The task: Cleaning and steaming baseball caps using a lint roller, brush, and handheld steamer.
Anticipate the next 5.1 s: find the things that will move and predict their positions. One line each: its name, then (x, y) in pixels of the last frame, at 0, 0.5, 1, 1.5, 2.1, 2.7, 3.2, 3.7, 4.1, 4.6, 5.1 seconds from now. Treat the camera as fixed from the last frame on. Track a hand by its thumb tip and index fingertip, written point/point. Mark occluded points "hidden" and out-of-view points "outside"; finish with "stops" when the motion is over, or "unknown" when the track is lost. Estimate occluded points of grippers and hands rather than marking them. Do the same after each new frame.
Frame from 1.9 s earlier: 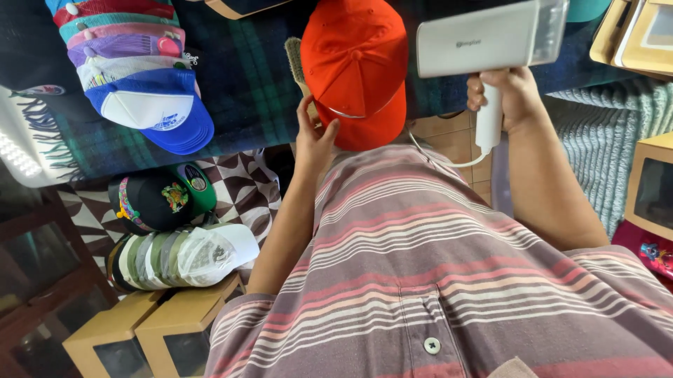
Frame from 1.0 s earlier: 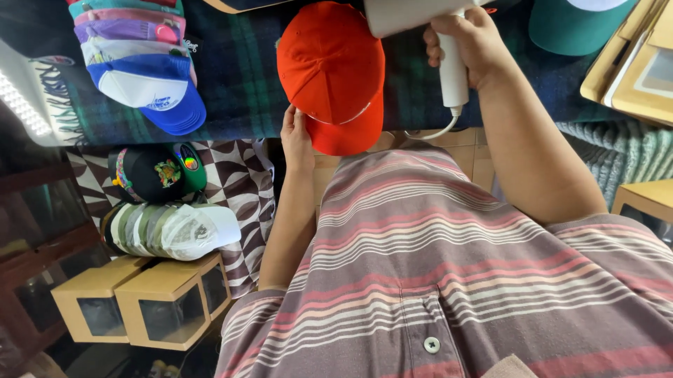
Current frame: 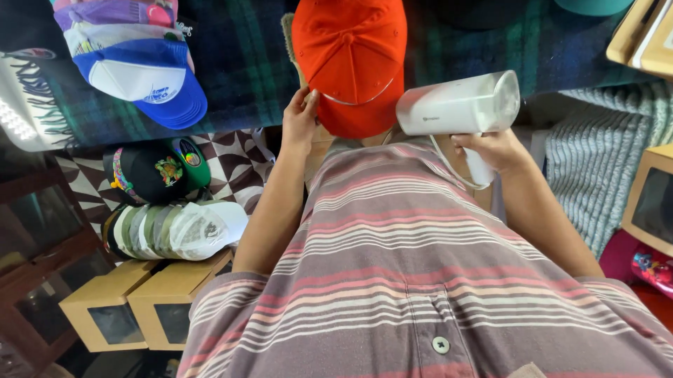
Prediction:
white handheld steamer: (461, 109) (330, 121) (210, 49) (227, 45) stops
left hand: (315, 90)/(316, 83) (284, 112)/(287, 106) (232, 126)/(240, 116) (250, 101)/(256, 90) (286, 60)/(289, 43) (283, 47)/(297, 46) (285, 46)/(289, 43) (285, 31)/(290, 29) (280, 10)/outside (285, 43)/(294, 35) (318, 96)/(319, 92)
right hand: (454, 141)/(455, 130) (344, 155)/(339, 132) (237, 88)/(207, 44) (279, 88)/(270, 66) (393, 65)/(398, 32) (409, 34)/(399, 27) (407, 31)/(398, 29) (408, 2)/(394, 8) outside (415, 33)/(404, 18) (405, 88)/(398, 75)

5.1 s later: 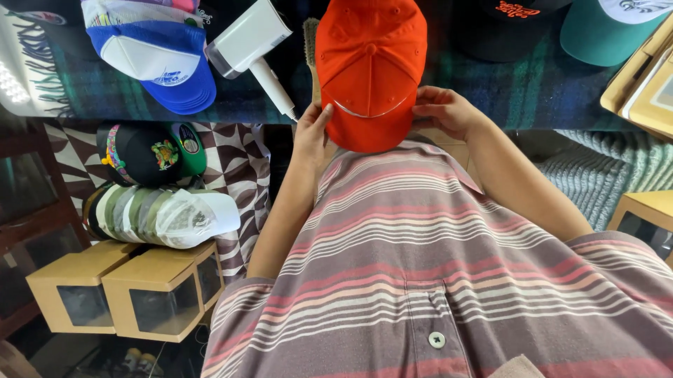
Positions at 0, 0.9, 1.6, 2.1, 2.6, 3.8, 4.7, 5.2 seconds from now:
red-orange baseball cap: (370, 71) (367, 76) (367, 83) (373, 84) (370, 71) (373, 75) (358, 85) (366, 74)
left hand: (332, 105)/(332, 101) (308, 64)/(317, 58) (320, 107)/(326, 99) (324, 118)/(333, 105) (333, 118)/(337, 110) (337, 106)/(340, 109) (300, 43)/(321, 26) (331, 114)/(339, 111)
right hand: (414, 110)/(409, 96) (430, 43)/(423, 41) (411, 104)/(407, 97) (414, 109)/(415, 103) (417, 97)/(409, 87) (411, 93)/(405, 96) (428, 53)/(415, 43) (397, 137)/(396, 128)

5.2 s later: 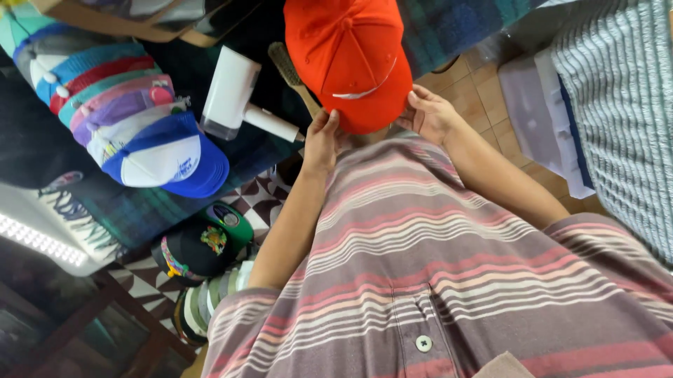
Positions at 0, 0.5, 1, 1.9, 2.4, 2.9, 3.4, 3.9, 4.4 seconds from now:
red-orange baseball cap: (349, 55) (346, 54) (352, 61) (379, 51) (376, 83) (356, 101) (328, 101) (304, 85) (310, 62)
left hand: (336, 112)/(341, 106) (332, 111)/(336, 107) (287, 41)/(280, 14) (296, 59)/(279, 40) (327, 98)/(302, 86) (350, 123)/(329, 106) (363, 39)/(333, 13) (362, 62)/(341, 28) (352, 67)/(338, 37)
right hand: (409, 95)/(403, 87) (400, 98)/(396, 93) (358, 5)/outside (414, 64)/(403, 50) (417, 26)/(398, 16) (359, 25)/(334, 4) (360, 25)/(337, 6) (364, 26)/(339, 3) (363, 17)/outside

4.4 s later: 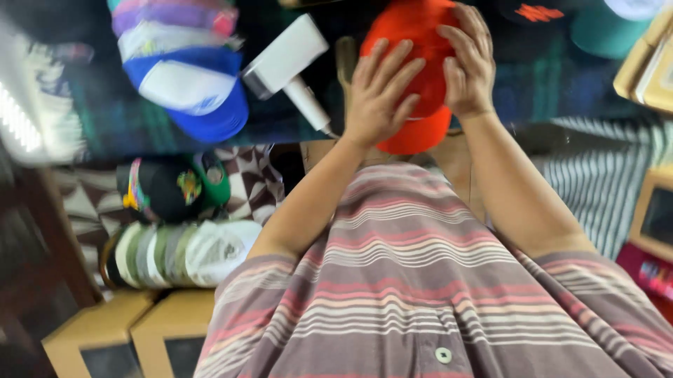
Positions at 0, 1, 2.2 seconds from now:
red-orange baseball cap: (415, 71) (624, 195) hidden
left hand: (417, 94)/(420, 63) (617, 263)/(626, 265) (601, 250)/(606, 258)
right hand: (452, 58)/(442, 30) (532, 272)/(532, 266) (518, 291)/(521, 283)

